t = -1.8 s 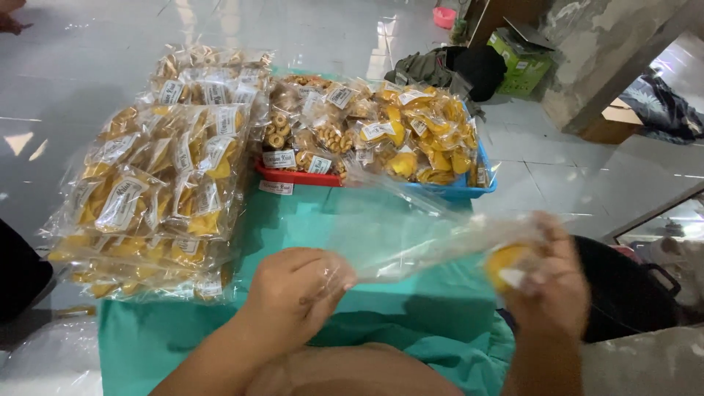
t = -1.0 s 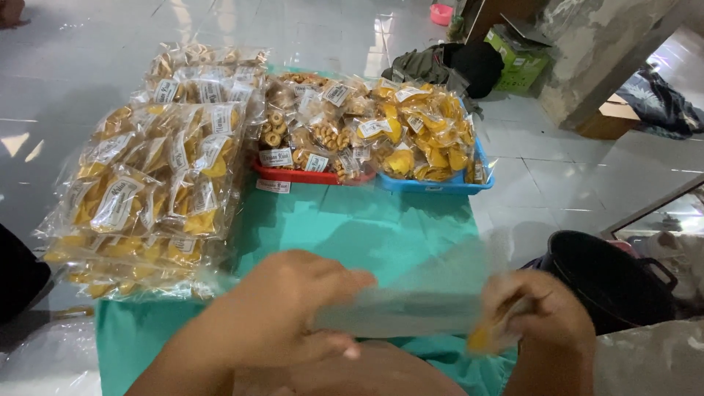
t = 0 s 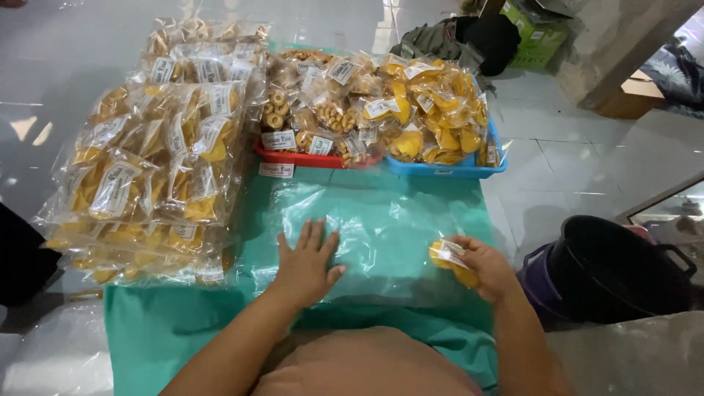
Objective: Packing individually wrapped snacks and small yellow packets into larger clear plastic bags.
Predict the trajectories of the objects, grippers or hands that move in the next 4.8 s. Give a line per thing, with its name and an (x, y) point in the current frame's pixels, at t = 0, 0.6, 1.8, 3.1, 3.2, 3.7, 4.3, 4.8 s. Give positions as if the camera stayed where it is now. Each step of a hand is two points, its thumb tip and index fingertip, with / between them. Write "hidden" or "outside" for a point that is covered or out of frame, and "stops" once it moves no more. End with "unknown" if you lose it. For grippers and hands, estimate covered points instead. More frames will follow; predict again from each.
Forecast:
large clear plastic bag: (368, 242) (365, 250) (357, 245) (356, 245) (357, 244) (339, 247) (345, 246) (347, 247)
small yellow snack packet: (453, 260) (490, 236) (459, 250) (400, 220) (399, 216) (378, 211) (358, 201) (356, 203)
left hand: (344, 268)/(336, 234) (333, 267)/(325, 234) (332, 267)/(325, 235) (332, 264)/(322, 229) (331, 264)/(324, 231) (371, 280)/(378, 241) (372, 280)/(378, 249) (374, 290)/(383, 250)
right hand: (460, 253)/(455, 241) (498, 231)/(500, 221) (470, 255)/(459, 231) (414, 229)/(412, 203) (409, 227)/(415, 203) (400, 227)/(398, 199) (385, 225)/(384, 211) (392, 236)/(382, 208)

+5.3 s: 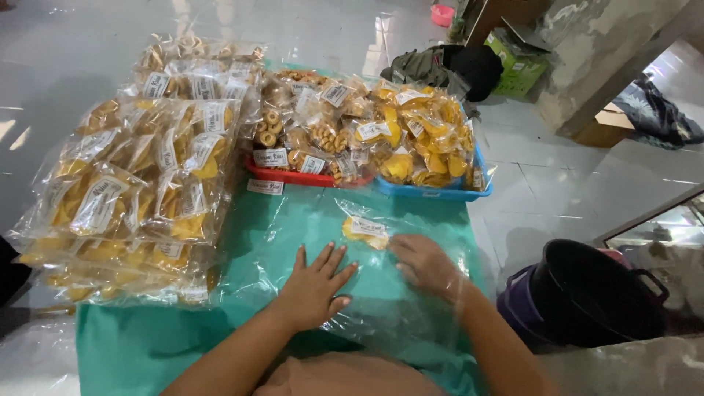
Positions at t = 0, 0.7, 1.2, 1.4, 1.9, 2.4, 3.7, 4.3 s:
large clear plastic bag: (354, 275) (348, 272) (347, 272) (348, 272) (348, 275) (347, 265) (364, 256) (374, 242)
small yellow snack packet: (366, 231) (326, 220) (316, 216) (315, 214) (310, 210) (303, 205) (302, 199) (300, 198)
left hand: (348, 300)/(354, 263) (348, 300)/(354, 266) (348, 301)/(354, 267) (347, 301)/(353, 266) (348, 302)/(353, 265) (350, 298)/(353, 263) (301, 236)/(299, 218) (309, 245)/(298, 224)
right hand: (401, 268)/(392, 247) (364, 261)/(349, 238) (352, 249)/(338, 230) (349, 246)/(339, 230) (343, 236)/(336, 230) (343, 242)/(325, 224) (356, 252)/(341, 233) (471, 215)/(468, 200)

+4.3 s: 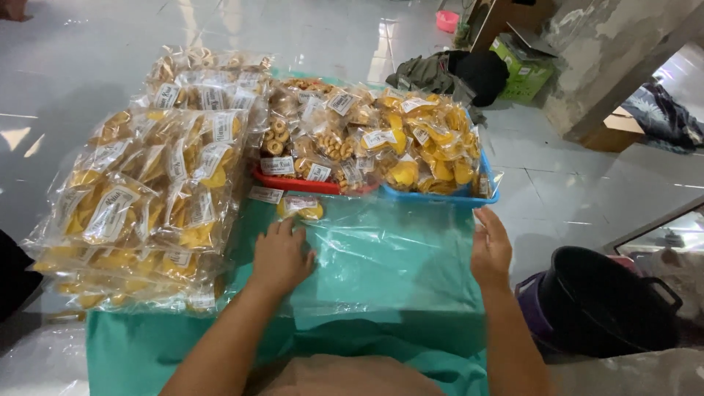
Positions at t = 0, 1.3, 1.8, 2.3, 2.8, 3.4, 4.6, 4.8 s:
large clear plastic bag: (376, 253) (362, 263) stops
left hand: (311, 255)/(300, 234) (316, 260)/(314, 239) (315, 260)/(314, 238) (316, 262)/(314, 240) (314, 261)/(313, 240) (311, 265)/(300, 232) (320, 266)/(311, 235) (319, 266)/(311, 236)
right hand: (474, 227)/(471, 211) (332, 251)/(335, 214) (365, 256)/(367, 231) (381, 237)/(390, 213) (373, 232)/(376, 216) (415, 243)/(419, 230) (402, 201)/(411, 177) (402, 197)/(408, 181)

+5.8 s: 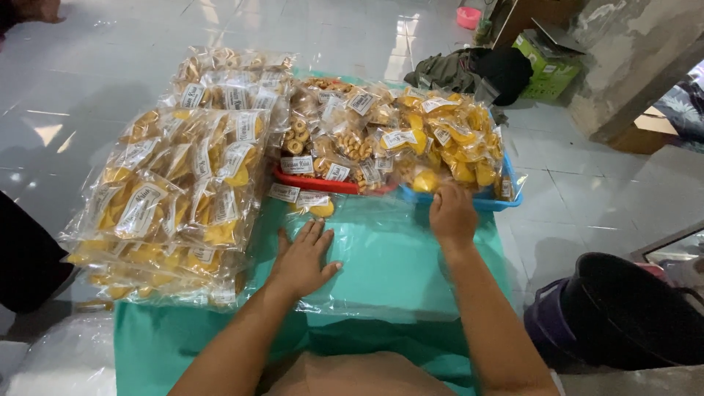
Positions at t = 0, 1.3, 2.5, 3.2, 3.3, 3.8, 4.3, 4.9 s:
small yellow snack packet: (425, 180) (403, 260) (378, 295) (385, 276) (384, 273) (356, 258) (350, 262) (392, 289)
left hand: (339, 263)/(330, 233) (346, 265)/(344, 246) (367, 275)/(374, 272) (357, 272)/(370, 267) (360, 275)/(370, 271) (344, 265)/(345, 262) (340, 266)/(341, 264) (371, 291)/(371, 269)
right hand: (437, 194)/(440, 195) (406, 272)/(410, 246) (392, 277)/(392, 267) (388, 288)/(386, 282) (389, 283)/(393, 291) (428, 255)/(425, 242) (444, 259)/(444, 243) (407, 289)/(397, 267)

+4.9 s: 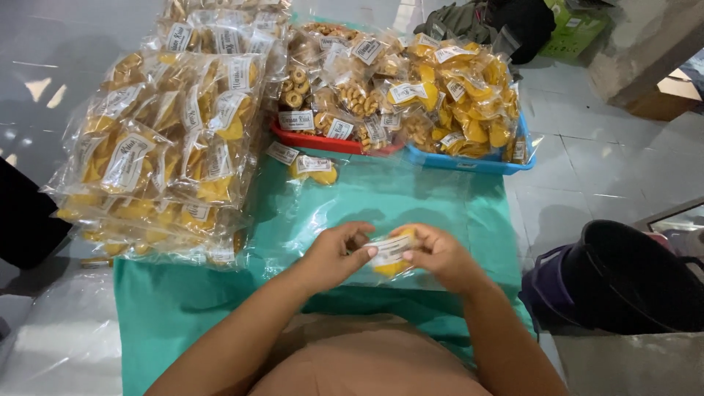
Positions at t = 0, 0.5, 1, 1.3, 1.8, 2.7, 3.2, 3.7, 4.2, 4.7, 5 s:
large clear plastic bag: (384, 228) (384, 228) (384, 228) (398, 229) (392, 228) (388, 226) (376, 226) (373, 232) (375, 234) (380, 243) (379, 242)
small yellow snack packet: (392, 252) (510, 216) (496, 213) (477, 216) (426, 210) (435, 218) (407, 224) (418, 228) (405, 224) (374, 223) (353, 220)
left hand: (370, 254)/(371, 232) (363, 266)/(367, 240) (369, 265)/(370, 241) (369, 265)/(370, 239) (367, 264)/(367, 238) (385, 261)/(389, 229) (433, 291)/(440, 246) (421, 245)/(417, 211) (445, 243)/(445, 241) (356, 238)/(358, 225) (321, 250)/(316, 218)
right hand: (407, 252)/(397, 230) (513, 220)/(530, 207) (507, 218)/(511, 209) (489, 219)/(491, 208) (448, 207)/(438, 191) (458, 223)/(449, 201) (433, 225)/(422, 212) (422, 235)/(416, 225) (425, 241)/(417, 234) (399, 223)/(388, 216) (376, 223)/(374, 203)

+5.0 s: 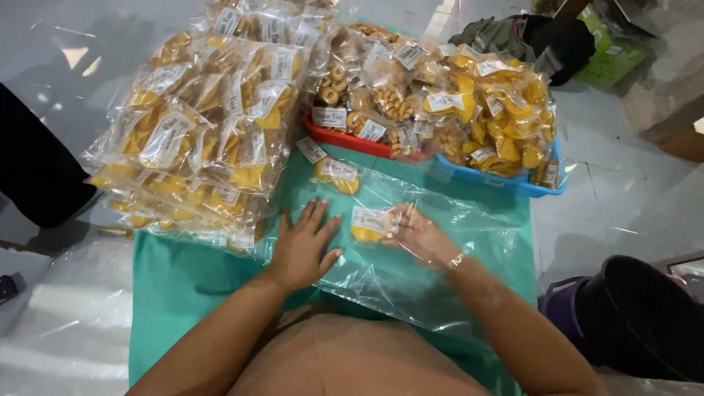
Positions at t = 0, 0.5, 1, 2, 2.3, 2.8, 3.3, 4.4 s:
large clear plastic bag: (401, 251) (401, 250) (397, 248) (394, 246) (401, 248) (412, 239) (422, 231) (419, 235)
small yellow snack packet: (371, 224) (354, 216) (337, 208) (322, 194) (334, 189) stops
left hand: (339, 250)/(338, 218) (338, 250)/(339, 216) (336, 250)/(340, 218) (342, 254)/(343, 226) (357, 254)/(350, 224) (372, 246)/(349, 217) (356, 244)/(346, 214) (372, 229)/(360, 200)
right hand: (396, 231)/(395, 210) (377, 227)/(372, 207) (365, 229)/(351, 218) (356, 227)/(344, 201) (400, 230)/(390, 203) (470, 235)/(462, 219) (524, 206)/(520, 198) (448, 220)/(449, 212)

